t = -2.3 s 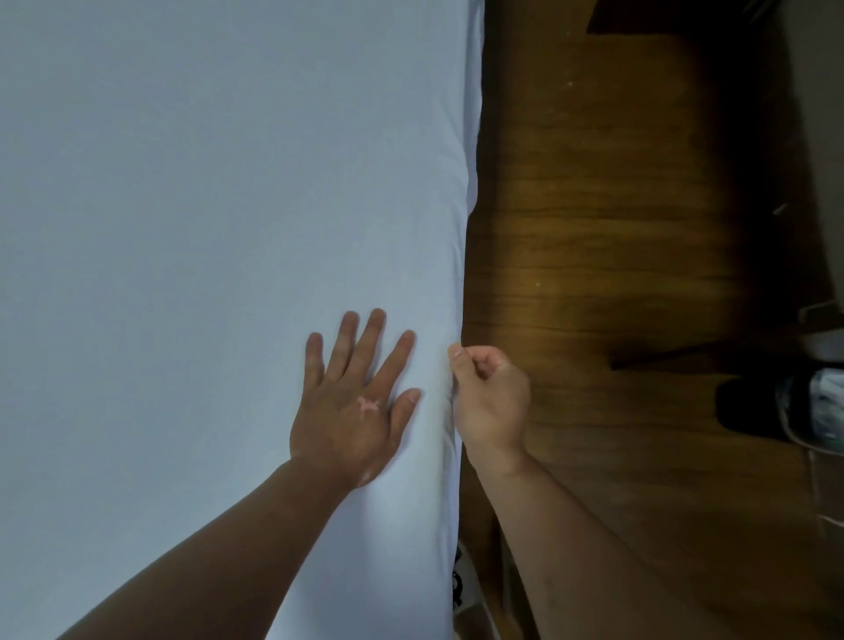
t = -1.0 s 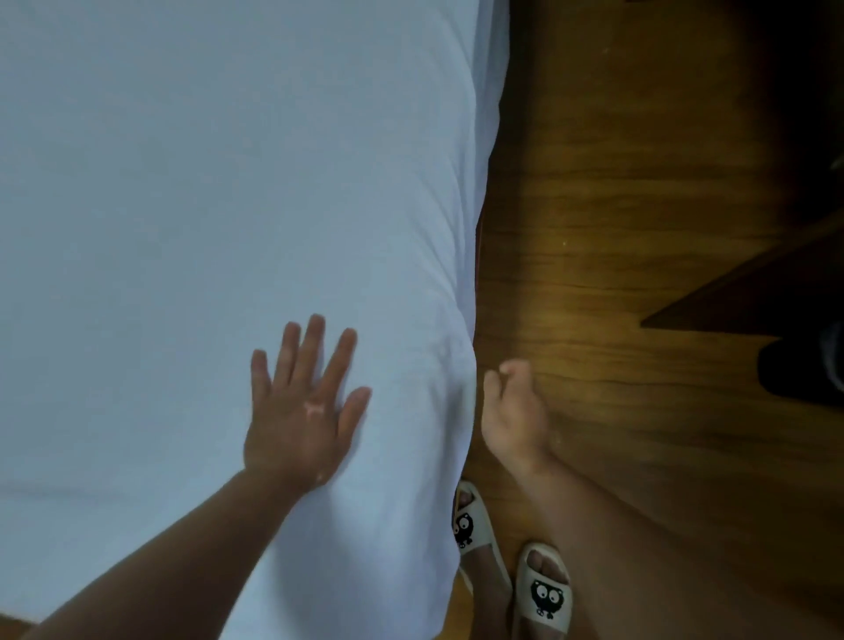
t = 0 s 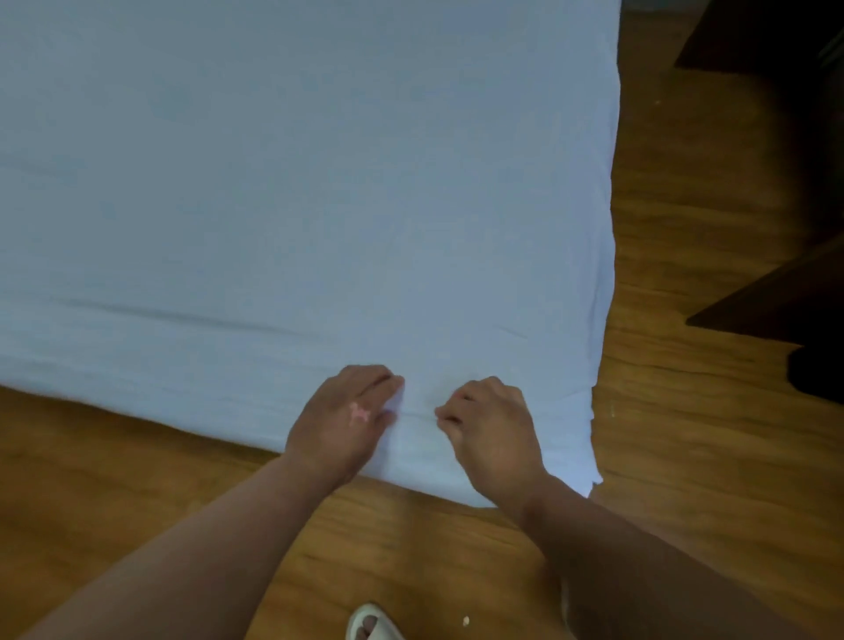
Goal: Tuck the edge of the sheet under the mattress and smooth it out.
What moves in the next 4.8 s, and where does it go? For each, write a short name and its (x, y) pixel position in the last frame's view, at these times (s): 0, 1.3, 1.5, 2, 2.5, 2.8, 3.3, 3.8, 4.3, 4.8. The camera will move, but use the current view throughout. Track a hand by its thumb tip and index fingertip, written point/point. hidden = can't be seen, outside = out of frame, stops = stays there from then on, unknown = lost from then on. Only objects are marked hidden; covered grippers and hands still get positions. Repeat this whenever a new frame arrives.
white bed sheet: (310, 218) (462, 246) (464, 242) (420, 223) (234, 192) (173, 210) (114, 157) (81, 151) outside outside
left hand: (385, 414)/(392, 388) (513, 504)/(530, 502) (508, 525)/(534, 510) (549, 494)/(552, 495) (149, 377)/(160, 342) (156, 373)/(154, 367) (115, 385)/(135, 367) (38, 331)/(52, 342) outside outside
right hand: (445, 419)/(439, 421) (579, 501)/(577, 504) (568, 516)/(582, 488) (600, 543)/(567, 523) (240, 403)/(244, 373) (215, 367)/(215, 377) (131, 368)/(144, 369) (54, 339)/(66, 347) outside outside

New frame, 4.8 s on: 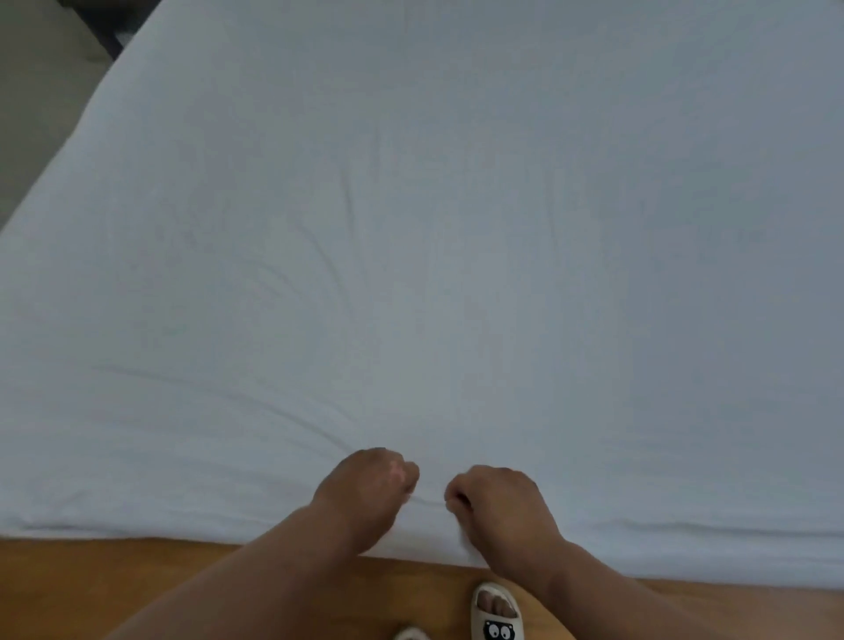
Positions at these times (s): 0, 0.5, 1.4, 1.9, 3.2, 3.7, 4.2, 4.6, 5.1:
white bed sheet: (455, 271) (340, 273) (198, 303) (95, 279) outside outside outside (54, 347) outside
left hand: (397, 478)/(400, 488) (209, 462)/(218, 469) (92, 459)/(87, 470) outside outside outside outside outside outside
right hand: (458, 492)/(452, 500) (272, 478)/(275, 470) (139, 488)/(140, 494) outside/(6, 446) outside outside outside outside outside

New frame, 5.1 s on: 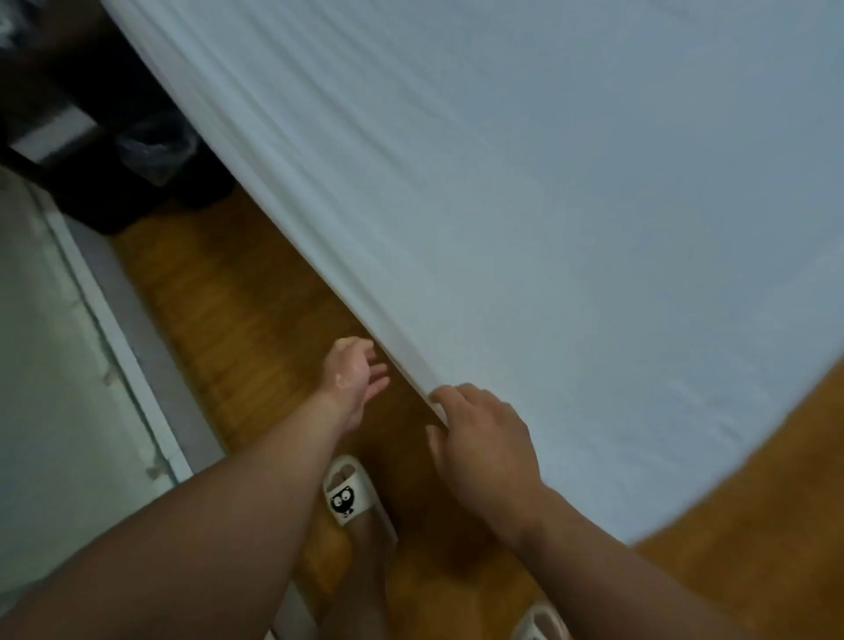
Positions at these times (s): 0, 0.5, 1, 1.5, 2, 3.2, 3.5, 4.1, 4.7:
white bed sheet: (567, 205) (392, 74) outside outside outside outside outside outside outside
left hand: (370, 342)/(370, 339) (314, 273)/(312, 292) (277, 44)/(279, 17) outside outside outside outside outside outside
right hand: (427, 426)/(428, 405) (299, 249)/(318, 220) (260, 87)/(291, 61) (242, 16)/(269, 6) outside outside outside outside outside

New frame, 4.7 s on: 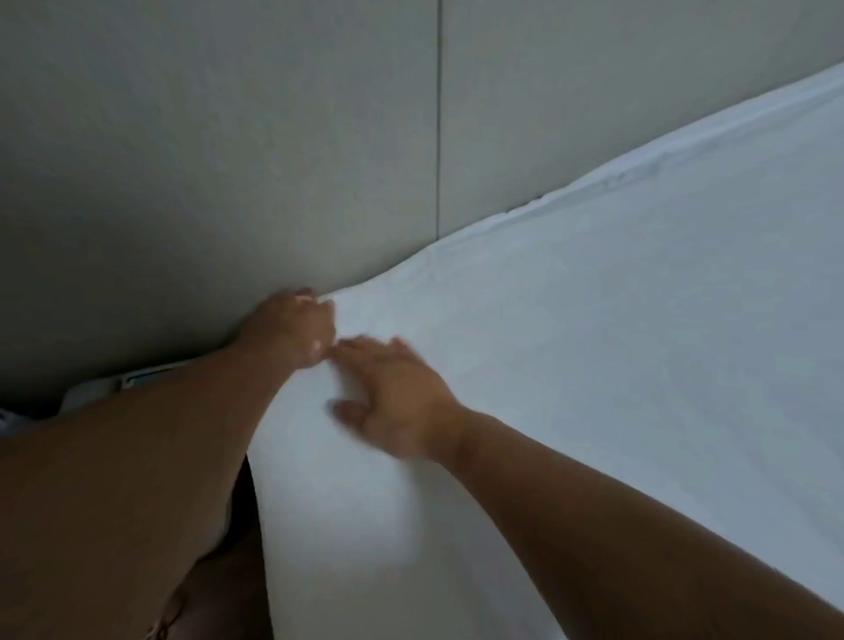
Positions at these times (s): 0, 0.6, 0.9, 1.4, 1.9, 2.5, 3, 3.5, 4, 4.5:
white bed sheet: (607, 356) outside outside outside (729, 398) stops
left hand: (328, 313)/(323, 308) outside/(591, 601) outside outside unknown
right hand: (335, 390)/(334, 336) outside outside outside unknown

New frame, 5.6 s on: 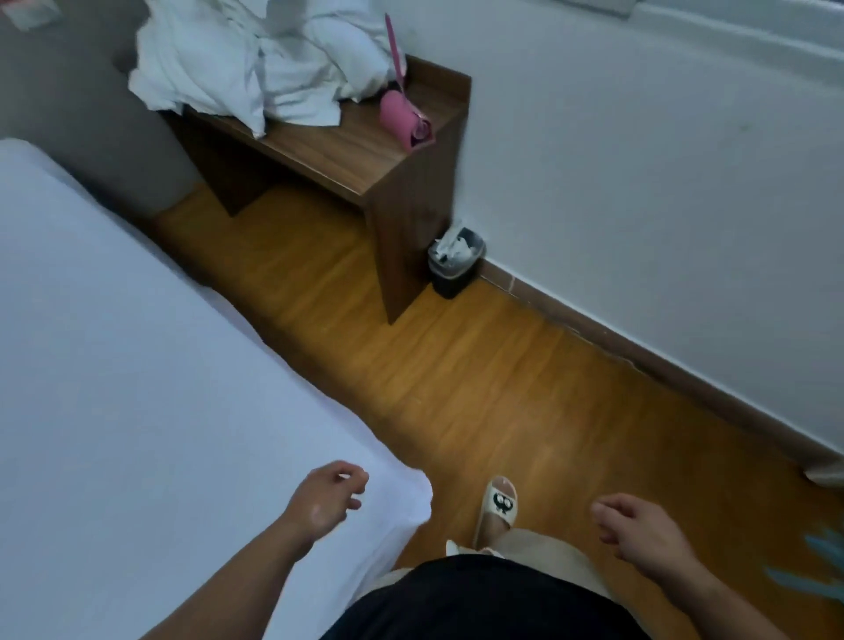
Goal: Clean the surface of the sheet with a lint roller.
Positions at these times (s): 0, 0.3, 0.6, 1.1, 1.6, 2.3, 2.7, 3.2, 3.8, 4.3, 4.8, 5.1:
lint roller with pink handle: (401, 87) (401, 87) (401, 87) (401, 87) (398, 82) (406, 89) (454, 64) (444, 45) (307, 102) (144, 187) (76, 166) (18, 131)
pink lint roller cover: (405, 120) (405, 120) (405, 120) (405, 120) (405, 104) (402, 104) (416, 101) (389, 85) (353, 7) hidden hidden hidden
left hand: (363, 473)/(366, 481) (374, 382)/(379, 388) (366, 305)/(369, 311) (384, 152)/(384, 156) (393, 110)/(386, 115) (391, 122)/(386, 105) (403, 113)/(397, 96) (382, 117)/(369, 104) (288, 88)/(293, 110) (114, 179)/(121, 196) (46, 150)/(54, 164) outside
right hand: (596, 505)/(593, 513) (560, 334)/(558, 338) (510, 263)/(511, 269) (440, 91)/(441, 94) (382, 48)/(393, 60) (398, 58)/(398, 65) (452, 27)/(450, 29) (449, 3)/(441, 8) (335, 53)/(322, 40) (163, 133)/(149, 133) (90, 120)/(59, 117) (34, 86)/(3, 82)

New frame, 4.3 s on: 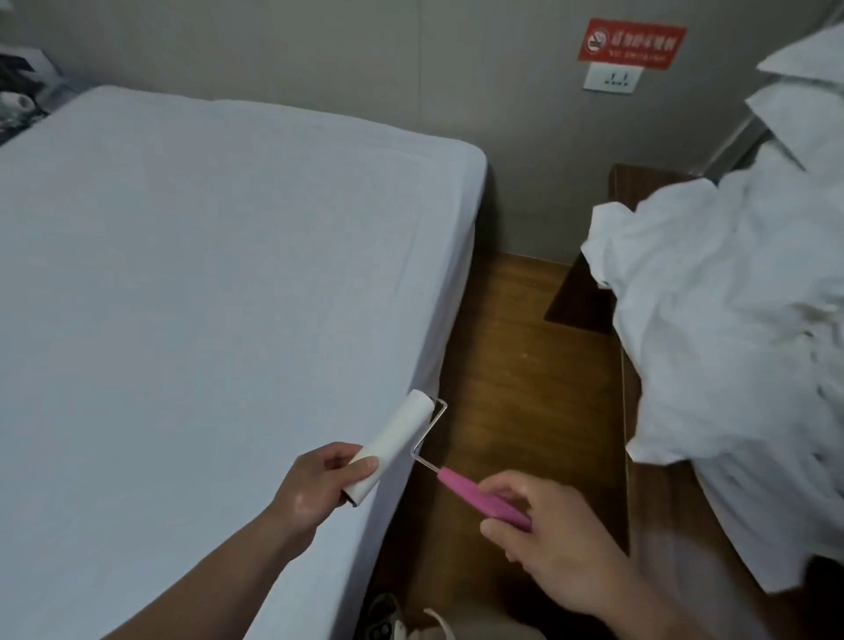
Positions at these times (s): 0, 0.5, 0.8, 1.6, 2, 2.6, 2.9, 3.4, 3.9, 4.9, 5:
lint roller with pink handle: (415, 455) (430, 303) (446, 213) (392, 133) (334, 115) (253, 102) (268, 111) (279, 113) (358, 131) (393, 139) (394, 139)
left hand: (379, 465)/(374, 463) (413, 295)/(408, 304) (428, 205)/(425, 210) (367, 115)/(371, 123) (314, 145)/(295, 153) (271, 158)/(254, 161) (273, 163)/(256, 166) (272, 154)/(253, 156) (319, 143)/(300, 145) (359, 153)/(340, 155) (359, 153)/(340, 155)
right hand: (475, 528)/(469, 485) (477, 309)/(461, 278) (493, 208)/(477, 185) unknown

